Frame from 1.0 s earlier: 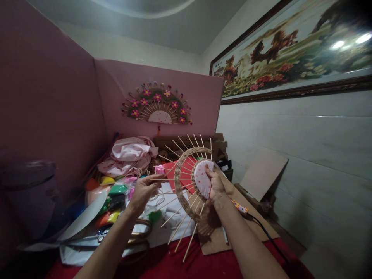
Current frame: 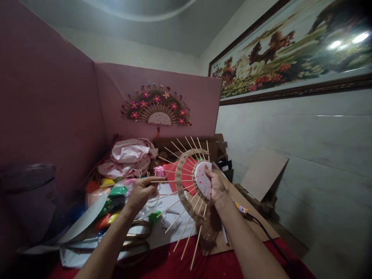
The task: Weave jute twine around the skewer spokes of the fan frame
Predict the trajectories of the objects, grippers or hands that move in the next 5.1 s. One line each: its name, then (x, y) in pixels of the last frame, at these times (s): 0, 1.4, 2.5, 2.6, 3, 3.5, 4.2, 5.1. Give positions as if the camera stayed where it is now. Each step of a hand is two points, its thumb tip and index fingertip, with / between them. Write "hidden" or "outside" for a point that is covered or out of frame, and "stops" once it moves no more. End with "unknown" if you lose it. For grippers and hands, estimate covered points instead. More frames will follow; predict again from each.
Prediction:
skewer fan frame with woven jute band: (191, 182) hidden (185, 191) (186, 184) stops
jute twine: (158, 182) (168, 188) (157, 187) (157, 188) (162, 185) (167, 186) (165, 186) (162, 194)
left hand: (160, 184)/(164, 180) (171, 189)/(172, 189) (160, 188)/(158, 185) (160, 188)/(159, 184) (166, 189)/(166, 183) (165, 192)/(171, 183) (165, 186)/(165, 182) (160, 191)/(162, 192)

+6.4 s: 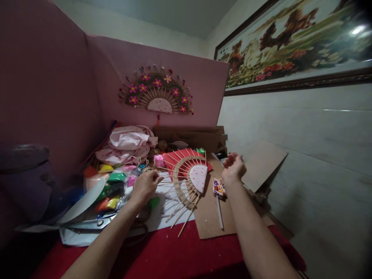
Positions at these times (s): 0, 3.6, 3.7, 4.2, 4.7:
skewer fan frame with woven jute band: (187, 177) hidden (195, 156) stops
jute twine: (161, 178) (156, 167) (153, 165) (168, 172) (174, 175)
left hand: (162, 177)/(158, 181) (155, 168)/(155, 167) (153, 167)/(153, 165) (166, 174)/(168, 175) (171, 177)/(174, 179)

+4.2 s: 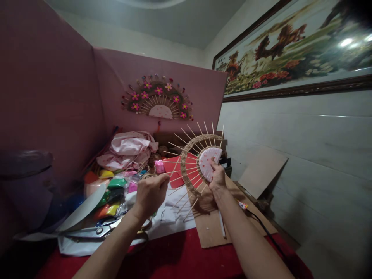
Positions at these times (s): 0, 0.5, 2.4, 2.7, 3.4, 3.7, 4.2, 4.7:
jute twine: (169, 177) (175, 180) (170, 179) (169, 178) (179, 184) (180, 183) (180, 179) (180, 183)
left hand: (167, 179)/(169, 180) (172, 183)/(175, 184) (168, 184)/(175, 179) (165, 182)/(172, 177) (175, 189)/(183, 186) (175, 188)/(181, 185) (182, 185)/(181, 179) (175, 177)/(187, 184)

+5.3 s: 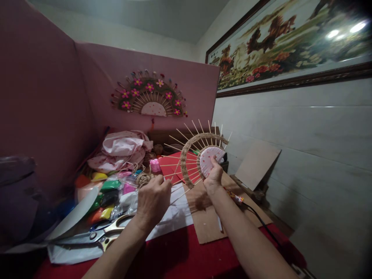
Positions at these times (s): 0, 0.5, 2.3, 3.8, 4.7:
skewer fan frame with woven jute band: (197, 155) (200, 156) (199, 157) (210, 153) (200, 155)
jute twine: (171, 180) (182, 186) (185, 189) (172, 182) (191, 198)
left hand: (171, 184)/(169, 189) (178, 195)/(183, 188) (185, 195)/(188, 190) (170, 184)/(172, 182) (186, 205)/(192, 201)
right hand: (212, 156)/(211, 154) (219, 156)/(214, 154) (217, 158)/(210, 155) (229, 157)/(226, 154) (221, 157)/(217, 155)

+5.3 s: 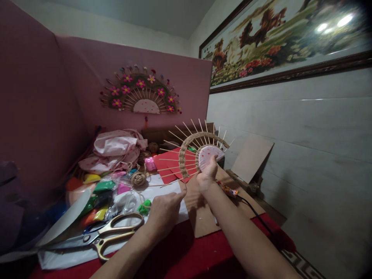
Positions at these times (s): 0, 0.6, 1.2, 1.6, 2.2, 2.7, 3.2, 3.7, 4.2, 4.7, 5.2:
skewer fan frame with woven jute band: (196, 153) (195, 153) (194, 154) (196, 154) (194, 154) (192, 155) (180, 157) (183, 154) stops
jute twine: (185, 191) (170, 184) (163, 181) (165, 179) (159, 175) (163, 182) (162, 182) (162, 182) (159, 173) (159, 177) (159, 178)
left hand: (178, 200)/(186, 193) (166, 188)/(172, 182) (165, 179)/(163, 181) (166, 180)/(167, 180) (161, 176)/(160, 177) (168, 179)/(165, 182) unknown

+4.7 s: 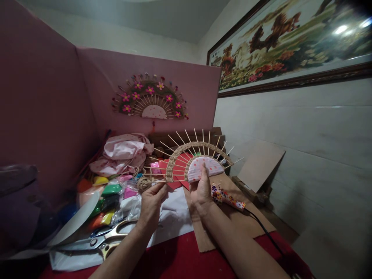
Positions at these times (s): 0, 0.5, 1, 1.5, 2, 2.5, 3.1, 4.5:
skewer fan frame with woven jute band: (192, 158) (190, 160) (189, 161) (188, 160) (186, 161) (186, 163) (187, 162) (184, 163)
left hand: (170, 185)/(171, 185) (169, 184)/(169, 185) (167, 184)/(163, 178) (164, 181)/(162, 184) (164, 182)/(165, 180) (165, 183)/(163, 178) (168, 185)/(166, 179) (167, 181)/(166, 187)
right hand: (204, 165)/(200, 163) (202, 166)/(198, 164) (201, 167)/(194, 165) (199, 166)/(193, 165) (197, 166)/(193, 166) (198, 167)/(194, 166) (200, 167)/(194, 166) (196, 166)/(189, 167)

